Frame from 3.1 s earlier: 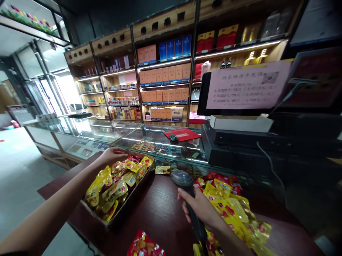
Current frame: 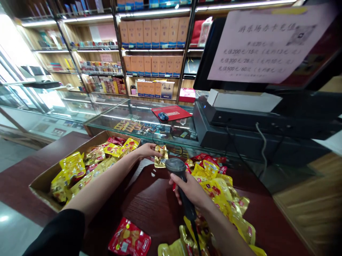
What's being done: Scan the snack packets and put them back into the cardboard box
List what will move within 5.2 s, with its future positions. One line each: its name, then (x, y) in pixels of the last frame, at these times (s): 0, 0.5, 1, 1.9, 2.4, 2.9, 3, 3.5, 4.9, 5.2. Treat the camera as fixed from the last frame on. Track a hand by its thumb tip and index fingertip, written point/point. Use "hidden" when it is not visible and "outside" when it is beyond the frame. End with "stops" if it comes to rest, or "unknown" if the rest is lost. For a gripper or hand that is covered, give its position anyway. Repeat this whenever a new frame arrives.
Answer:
black barcode scanner: (179, 175) (170, 184) (181, 178) (226, 178) (170, 161) (183, 149) (187, 157) (191, 170) (180, 172) (179, 173)
small gold snack packet: (161, 156) (92, 156) hidden hidden hidden hidden hidden hidden hidden hidden
red snack packet: (130, 238) (130, 238) (130, 238) (165, 217) (141, 195) (135, 184) (134, 188) (156, 153) (163, 160) (163, 160)
heap of yellow and red snack packets: (215, 200) (215, 200) (215, 200) (215, 216) (177, 184) (191, 191) stops
left hand: (163, 156)/(163, 151) (99, 148)/(103, 137) (124, 174)/(126, 167) outside (150, 198)/(156, 185) (129, 191)/(133, 177) (130, 194)/(131, 178) (159, 155)/(156, 152) (164, 163)/(163, 157) (165, 163)/(162, 158)
right hand: (171, 173)/(172, 181) (162, 186)/(164, 192) (174, 179)/(174, 185) (225, 172)/(213, 176) (166, 151)/(160, 159) (181, 147)/(172, 151) (184, 156)/(175, 159) (183, 170)/(180, 175) (170, 172)/(173, 180) (170, 173)/(173, 180)

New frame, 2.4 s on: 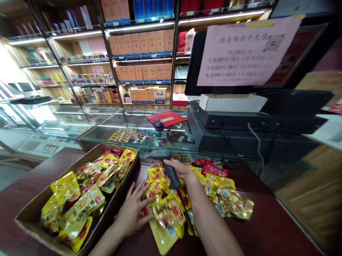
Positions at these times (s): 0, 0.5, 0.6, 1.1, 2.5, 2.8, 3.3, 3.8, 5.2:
black barcode scanner: (169, 171) (181, 159) (187, 167) (192, 181) (181, 183) (180, 184) (181, 183) (181, 183) (188, 185)
red snack packet: (143, 211) (135, 199) (135, 203) (154, 163) (162, 169) (162, 170) (162, 170) (162, 169) (100, 169)
heap of yellow and red snack packets: (179, 196) (195, 203) stops
left hand: (152, 214)/(158, 198) (130, 209)/(133, 192) (131, 212)/(130, 193) (158, 166)/(155, 163) (164, 174)/(162, 167) (164, 174)/(161, 168) (164, 174)/(161, 166) (163, 172)/(161, 165) (149, 191)/(158, 183)
right hand: (165, 161)/(159, 169) (179, 158)/(171, 162) (183, 166)/(174, 170) (184, 181)/(182, 186) (171, 185)/(175, 193) (171, 185)/(175, 193) (171, 185)/(175, 193) (172, 186)/(173, 193) (176, 187)/(176, 190)

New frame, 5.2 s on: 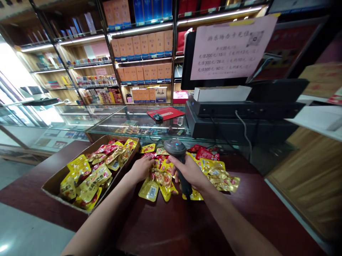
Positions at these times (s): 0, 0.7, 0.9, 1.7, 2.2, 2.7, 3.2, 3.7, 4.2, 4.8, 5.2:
yellow snack packet: (156, 169) (159, 155) (160, 151) (162, 150) (162, 149) (162, 151) (159, 150) (95, 140) hidden hidden hidden
red snack packet: hidden hidden hidden hidden hidden hidden (147, 159) (147, 159) (147, 159) (152, 163) (154, 145)
left hand: (149, 171)/(157, 165) (159, 151)/(158, 149) (160, 150)/(159, 148) (161, 150)/(161, 146) (161, 151)/(162, 149) (162, 151)/(162, 147) (158, 150)/(157, 145) (95, 144)/(92, 136) (146, 157)/(146, 149) (151, 165)/(148, 160) (156, 149)/(155, 150)

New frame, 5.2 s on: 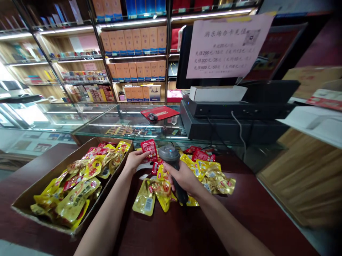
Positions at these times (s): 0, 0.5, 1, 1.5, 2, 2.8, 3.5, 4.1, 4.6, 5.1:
black barcode scanner: (172, 161) (170, 162) (173, 158) (177, 156) (175, 158) (170, 165) (168, 165) (172, 162) (174, 159) (171, 164)
red snack packet: (149, 149) (151, 144) (155, 147) (155, 148) (154, 147) (154, 147) (92, 131) (96, 151) stops
bright yellow snack packet: (141, 152) (141, 152) (141, 152) (141, 152) (141, 152) (141, 152) (141, 152) (141, 152) (147, 157) (149, 150)
left hand: (150, 153)/(150, 153) (152, 146)/(151, 146) (155, 148)/(156, 149) (157, 149)/(156, 148) (156, 148)/(155, 147) (155, 148)/(156, 147) (96, 137)/(96, 133) (134, 151)/(136, 146) (150, 159)/(146, 157) (148, 149)/(150, 149)
right hand: (164, 163)/(166, 170) (163, 165)/(166, 171) (165, 162)/(167, 171) (169, 158)/(170, 163) (168, 159)/(170, 167) (162, 168)/(167, 175) (160, 169)/(162, 177) (163, 166)/(166, 174) (167, 162)/(168, 171) (163, 166)/(167, 172)

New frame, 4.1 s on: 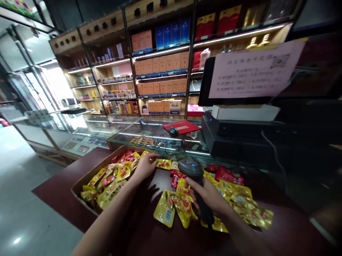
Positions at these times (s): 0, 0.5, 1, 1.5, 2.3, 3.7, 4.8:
black barcode scanner: (194, 176) (196, 174) (193, 178) (191, 177) (189, 178) (203, 174) (199, 174)
bright yellow snack packet: (164, 164) (168, 169) (171, 162) (174, 160) (175, 161) (124, 157) (125, 156)
long pale yellow snack packet: hidden hidden hidden hidden hidden (184, 169) (169, 163)
left hand: (158, 161)/(160, 156) (170, 172)/(167, 169) (170, 161)/(172, 161) (174, 159)/(174, 159) (175, 161)/(174, 160) (148, 154)/(149, 152) (170, 164)/(170, 163)
right hand: (186, 178)/(187, 187) (190, 175)/(190, 184) (185, 178)/(189, 185) (184, 178)/(188, 188) (183, 180)/(185, 188) (195, 176)/(192, 183) (191, 174)/(192, 182)

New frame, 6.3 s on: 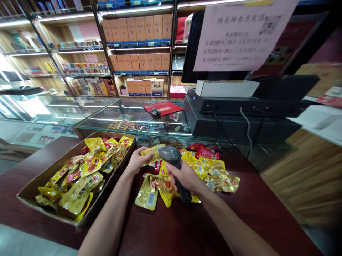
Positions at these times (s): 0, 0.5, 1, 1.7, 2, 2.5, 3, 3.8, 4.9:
long pale yellow snack packet: (152, 154) (154, 153) (152, 151) (99, 149) (104, 151) stops
small gold snack packet: (162, 183) (162, 183) (162, 183) (162, 183) (162, 183) (165, 183) (155, 150) (159, 148) (135, 133)
left hand: (154, 154)/(151, 152) (154, 155)/(152, 152) (153, 152)/(150, 150) (98, 138)/(97, 135) (135, 156)/(135, 152) (162, 191)/(167, 183) (155, 151)/(155, 150) (160, 153)/(160, 151) (136, 137)/(136, 134)

